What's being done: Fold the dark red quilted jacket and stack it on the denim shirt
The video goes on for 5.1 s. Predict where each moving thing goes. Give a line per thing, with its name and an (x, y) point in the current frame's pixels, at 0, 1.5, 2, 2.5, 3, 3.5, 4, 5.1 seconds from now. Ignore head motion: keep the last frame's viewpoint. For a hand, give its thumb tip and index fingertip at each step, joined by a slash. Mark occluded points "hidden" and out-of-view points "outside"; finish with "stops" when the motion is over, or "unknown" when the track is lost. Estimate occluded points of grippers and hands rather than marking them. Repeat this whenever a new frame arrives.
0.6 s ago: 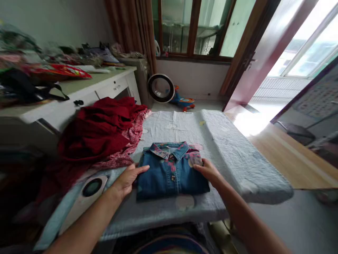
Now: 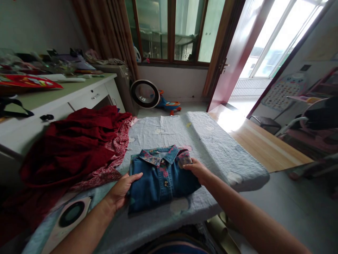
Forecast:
folded blue denim shirt: (163, 180) (227, 131) (222, 134) stops
left hand: (145, 176)/(144, 174) (213, 130)/(211, 125) (220, 138)/(218, 129) (219, 144)/(218, 136) (215, 135)/(210, 129) (198, 151)/(195, 140) (162, 174)/(160, 161) (129, 162)/(128, 153)

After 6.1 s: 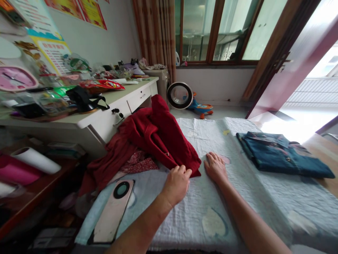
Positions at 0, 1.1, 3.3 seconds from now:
dark red quilted jacket: (166, 138) (170, 141) (181, 154)
left hand: (187, 178)/(190, 173) (181, 166)/(190, 160) (172, 186)/(161, 161)
right hand: (206, 160)/(206, 155) (202, 163)/(195, 161) unknown

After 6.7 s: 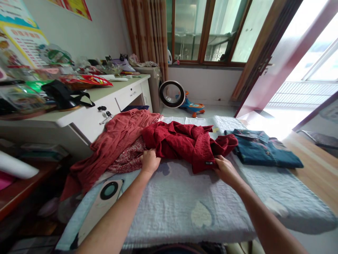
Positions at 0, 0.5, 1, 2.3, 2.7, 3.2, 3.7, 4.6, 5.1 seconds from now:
dark red quilted jacket: (185, 145) (177, 158) (178, 161) (176, 167) (177, 167) (176, 166) (177, 172) stops
left hand: (160, 155)/(159, 152) (149, 134)/(147, 131) (157, 151)/(157, 148) (169, 199)/(176, 189) (172, 186)/(173, 180) (171, 185)/(172, 186) (178, 171)/(177, 172) (184, 177)/(180, 175) (180, 171)/(181, 176)
right hand: (214, 167)/(210, 164) (211, 157)/(210, 153) (200, 177)/(200, 163) (194, 185)/(188, 183) (196, 179)/(192, 179) (193, 178)/(184, 173) (192, 175)/(185, 174) (185, 175)/(182, 176) (187, 175)/(183, 175)

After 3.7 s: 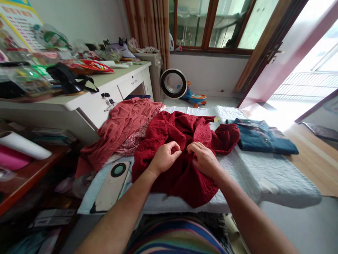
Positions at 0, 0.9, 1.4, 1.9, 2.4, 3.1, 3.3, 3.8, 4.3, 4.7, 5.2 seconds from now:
left hand: (181, 153)/(180, 154) (186, 159)/(182, 158) (182, 154)/(183, 159) (184, 155)/(182, 158) (186, 155)/(183, 158) (185, 160)/(185, 160) (184, 159)/(185, 160) (185, 160)/(185, 161) (184, 156)/(183, 159) (182, 160)/(182, 159) (183, 140)/(187, 140)
right hand: (194, 157)/(187, 156) (187, 158)/(185, 159) (189, 158)/(186, 158) (188, 161)/(184, 158) (186, 160)/(182, 158) (186, 160)/(183, 158) (187, 159)/(183, 158) (188, 158)/(187, 157) (185, 160)/(184, 159) (189, 158)/(185, 158) (194, 140)/(185, 138)

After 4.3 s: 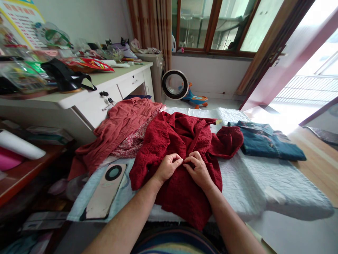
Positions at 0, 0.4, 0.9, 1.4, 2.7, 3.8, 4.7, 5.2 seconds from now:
left hand: (183, 159)/(183, 163) (182, 164)/(182, 163) (183, 143)/(188, 142) (183, 147)/(183, 147) (186, 140)/(184, 143) (186, 144)/(186, 143) (181, 135)/(173, 127) (169, 129)/(167, 120)
right hand: (185, 164)/(184, 163) (189, 162)/(185, 162) (194, 143)/(186, 140) (192, 144)/(189, 144) (186, 143)/(181, 141) (189, 143)/(190, 139) (184, 149)/(184, 150) (185, 151)/(184, 152)

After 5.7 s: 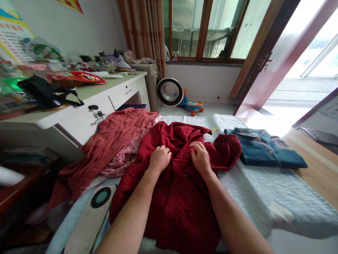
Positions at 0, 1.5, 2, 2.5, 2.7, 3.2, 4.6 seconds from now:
left hand: (170, 153)/(170, 155) (183, 144)/(182, 145) (184, 145)/(182, 148) (187, 151)/(184, 148) (184, 149)/(183, 149) (180, 148)/(181, 148) (181, 148)/(181, 153)
right hand: (192, 150)/(187, 148) (186, 147)/(181, 147) (186, 148)/(180, 144) (185, 148)/(181, 146) (185, 149)/(181, 147) (186, 151)/(181, 148) (197, 144)/(196, 137)

